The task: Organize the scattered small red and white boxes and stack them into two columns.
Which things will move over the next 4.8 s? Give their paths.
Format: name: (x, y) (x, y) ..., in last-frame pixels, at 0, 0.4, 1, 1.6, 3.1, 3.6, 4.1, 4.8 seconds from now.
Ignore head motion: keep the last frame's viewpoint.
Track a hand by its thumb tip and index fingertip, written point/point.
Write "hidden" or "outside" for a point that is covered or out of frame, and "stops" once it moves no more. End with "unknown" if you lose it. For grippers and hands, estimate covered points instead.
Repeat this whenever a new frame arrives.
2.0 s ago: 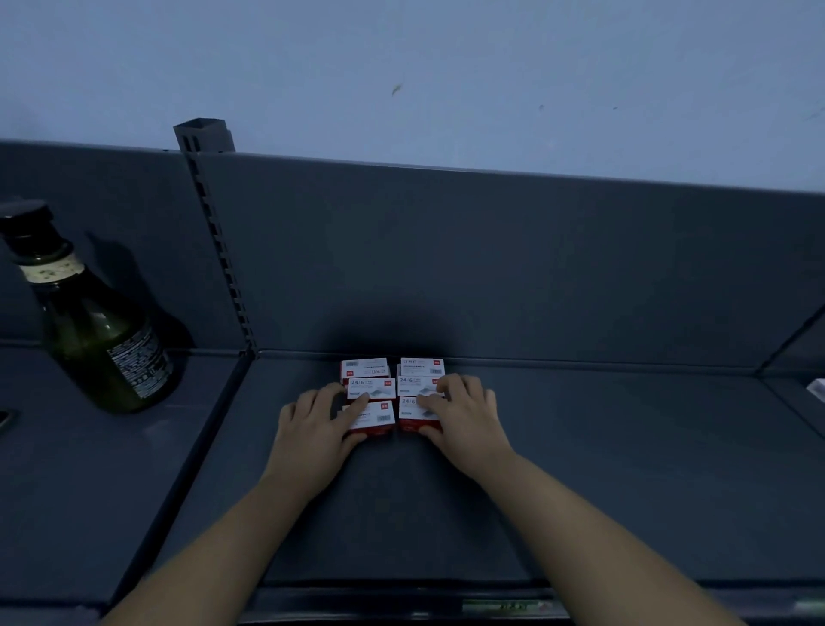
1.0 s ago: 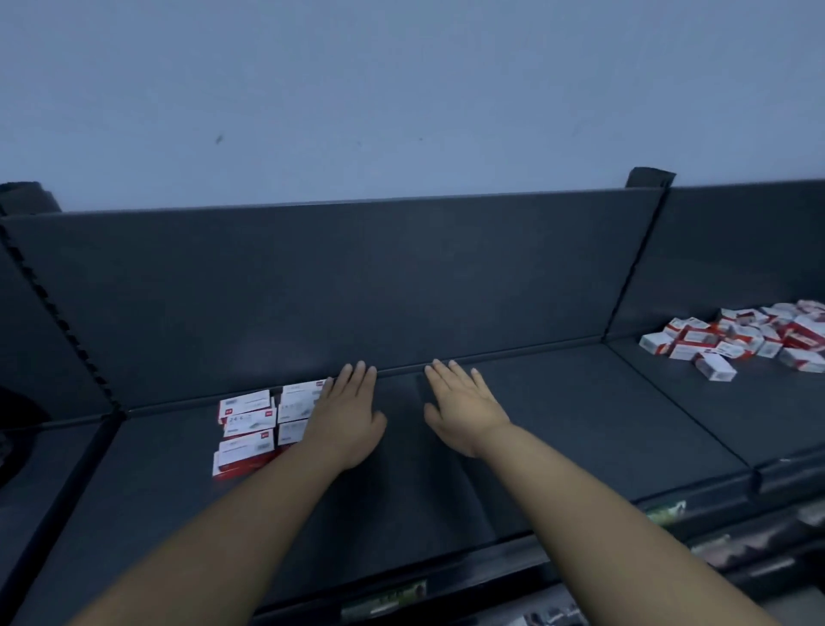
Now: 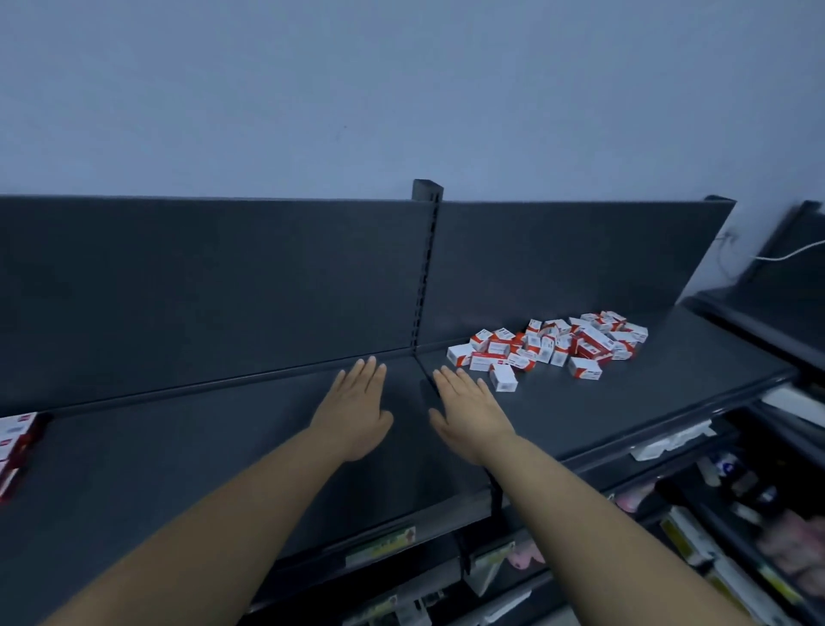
stack of flat red and white staple boxes: hidden (596, 339) (596, 339) (596, 339) (594, 348) (599, 342) (563, 345) (572, 345)
left hand: (384, 403)/(380, 357) (467, 381)/(469, 339) (575, 375)/(566, 339) (612, 368)/(595, 336) (600, 354)/(590, 326) (607, 349)/(601, 331) (577, 349)/(562, 331) (584, 347)/(571, 332)
right hand: (432, 404)/(437, 364) (507, 388)/(519, 355) (614, 376)/(619, 346) (640, 375)/(635, 349) (606, 350)/(587, 336) (615, 347)/(613, 333) (597, 341)/(581, 325) (604, 351)/(594, 341)

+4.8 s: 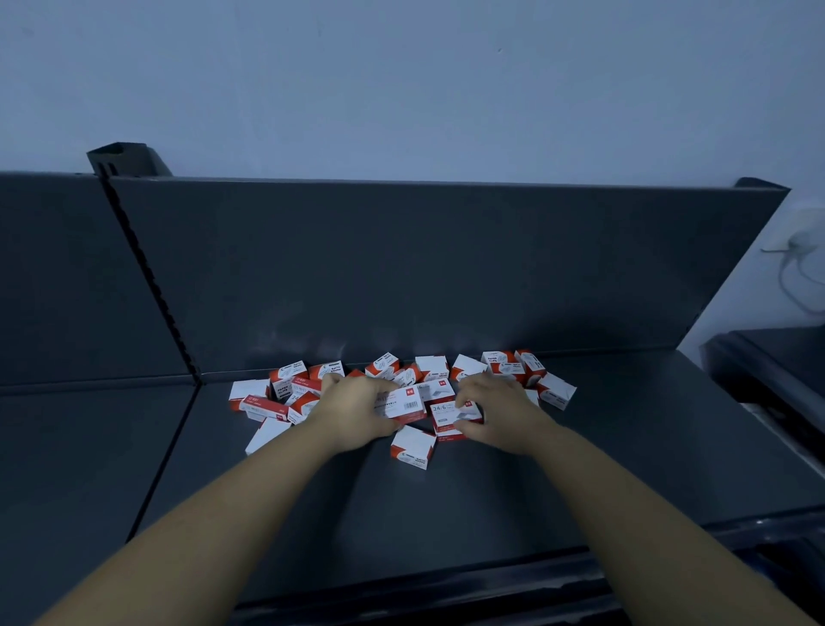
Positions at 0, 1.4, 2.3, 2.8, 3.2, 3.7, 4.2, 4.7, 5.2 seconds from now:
stack of flat red and white staple boxes: (402, 404) (274, 454) outside outside outside outside outside outside outside
stack of flat red and white staple boxes: (455, 417) (344, 428) (14, 514) outside outside outside outside outside outside
left hand: (404, 413)/(405, 385) (278, 468)/(268, 445) outside outside outside outside outside outside outside
right hand: (455, 421)/(452, 401) (344, 451)/(332, 413) outside outside outside outside outside outside outside

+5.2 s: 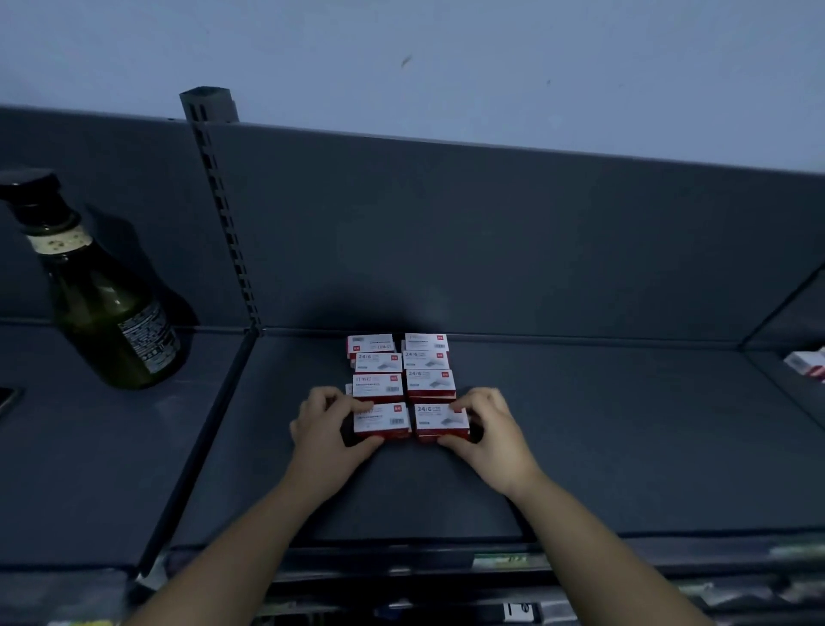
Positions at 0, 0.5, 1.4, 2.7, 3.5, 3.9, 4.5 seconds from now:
stack of flat red and white staple boxes: (382, 419) (376, 416) (361, 404) hidden hidden hidden hidden
left hand: (380, 437)/(369, 406) (375, 434)/(363, 400) (463, 375)/(453, 329) outside/(807, 352) outside outside outside
right hand: (440, 442)/(450, 415) (442, 435)/(436, 404) (541, 377)/(552, 342) outside outside outside outside

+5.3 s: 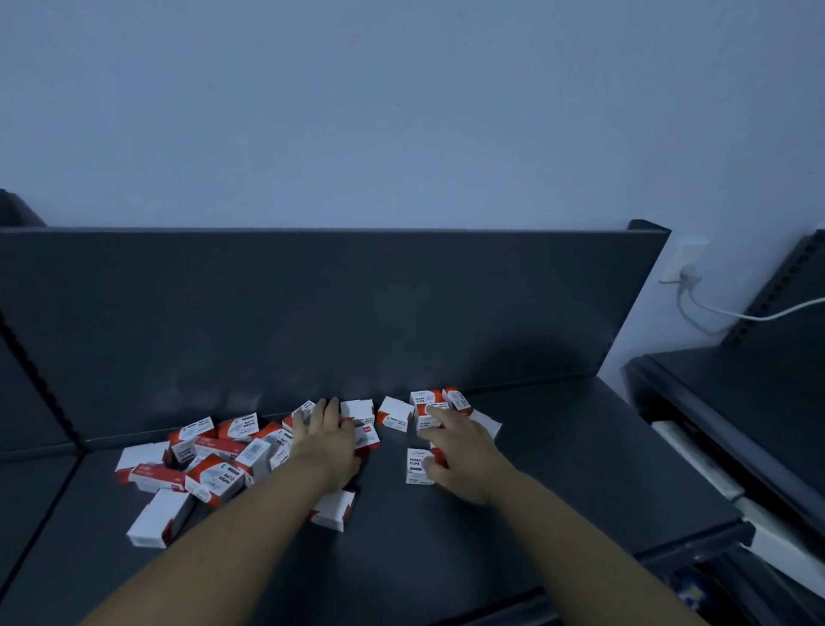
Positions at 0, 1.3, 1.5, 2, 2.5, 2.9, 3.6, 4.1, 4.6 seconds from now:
flat red and white staple box: (159, 479) (159, 479) (159, 479) (159, 479) (159, 479) (165, 480) (154, 502) (153, 500) (161, 495)
stack of flat red and white staple boxes: (220, 447) (220, 447) (220, 447) (220, 447) (220, 447) (220, 447) (206, 469) (193, 471) (203, 464)
flat red and white staple box: (365, 436) (392, 473) (396, 479) stops
small orange and white box: (333, 510) (304, 529) (280, 530) (245, 518) (272, 542) stops
small orange and white box: (160, 518) (160, 518) (160, 518) (160, 518) (168, 511) (153, 506) (118, 550) stops
small orange and white box: (214, 480) (214, 480) (214, 480) (214, 480) (207, 487) (252, 500) stops
small orange and white box: hidden (292, 464) (287, 471) (313, 472) (310, 463) stops
left hand: (359, 453)/(347, 414) (316, 524)/(329, 498) (293, 537)/(301, 505) (262, 509)/(250, 488) (183, 511)/(172, 490) (179, 494)/(166, 463) (148, 508)/(145, 494) (82, 519)/(133, 482) (138, 501)/(158, 460)
right hand: (426, 458)/(418, 431) (325, 474)/(305, 428) (308, 487)/(280, 450) (326, 481)/(308, 443) (192, 501)/(180, 460) (249, 512)/(229, 487) (228, 453)/(231, 429) (193, 487)/(206, 460) (208, 477)/(209, 435)

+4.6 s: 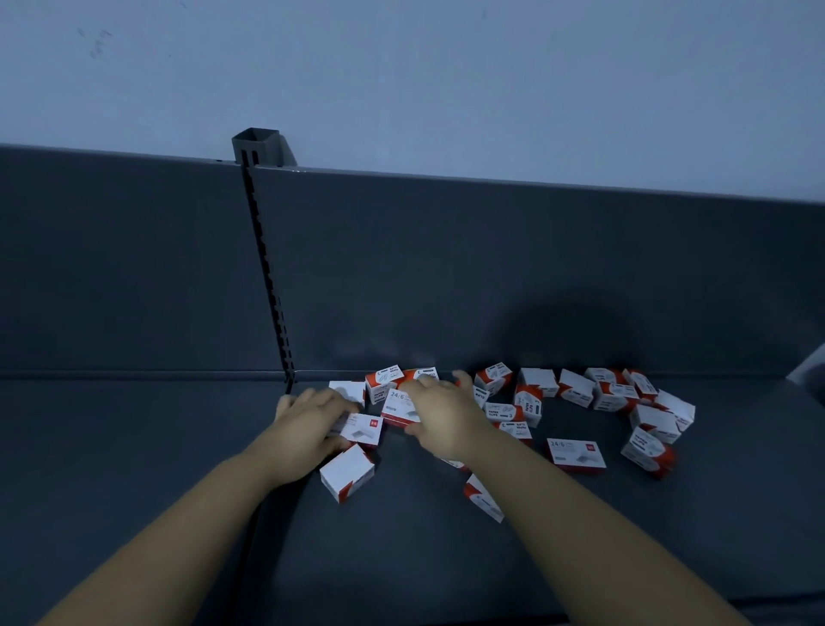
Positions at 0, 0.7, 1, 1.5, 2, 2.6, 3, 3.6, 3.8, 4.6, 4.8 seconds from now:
flat red and white staple box: (361, 428) (538, 402) (588, 441) (573, 447) (538, 409) (337, 431) (87, 480) outside outside outside outside
stack of flat red and white staple boxes: (402, 408) (593, 400) (649, 414) (654, 423) (617, 408) (425, 428) (173, 464) outside outside outside outside
flat red and white staple box: (576, 454) (576, 454) (576, 454) (582, 465) (552, 428) (350, 454) (72, 515) outside outside outside outside
left hand: (353, 431)/(364, 398) (545, 402)/(545, 375) (594, 443)/(582, 423) (586, 468)/(577, 427) (554, 428)/(553, 389) (350, 456)/(342, 421) (50, 521)/(63, 471) outside outside outside outside
right hand: (407, 420)/(402, 381) (600, 413)/(583, 378) (658, 429)/(637, 389) (658, 434)/(634, 393) (622, 416)/(598, 384) (426, 443)/(401, 401) (179, 478)/(162, 441) outside outside outside outside

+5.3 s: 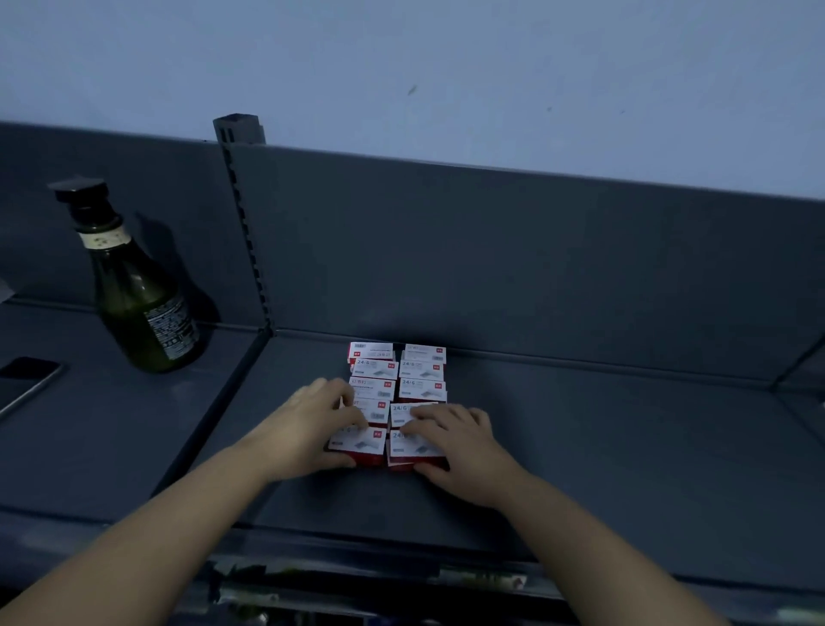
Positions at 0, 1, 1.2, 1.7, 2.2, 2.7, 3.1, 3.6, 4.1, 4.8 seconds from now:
flat red and white staple box: (358, 441) (337, 433) (337, 433) (337, 433) hidden hidden hidden hidden hidden hidden
stack of flat red and white staple boxes: (415, 448) (437, 458) (437, 458) (437, 458) hidden hidden hidden hidden hidden hidden
left hand: (358, 460)/(369, 417) (502, 394)/(490, 340) (592, 419)/(575, 361) (750, 460)/(726, 396) outside outside outside outside outside outside
right hand: (416, 460)/(402, 423) (626, 412)/(618, 365) (718, 435)/(700, 383) outside outside outside outside outside outside outside

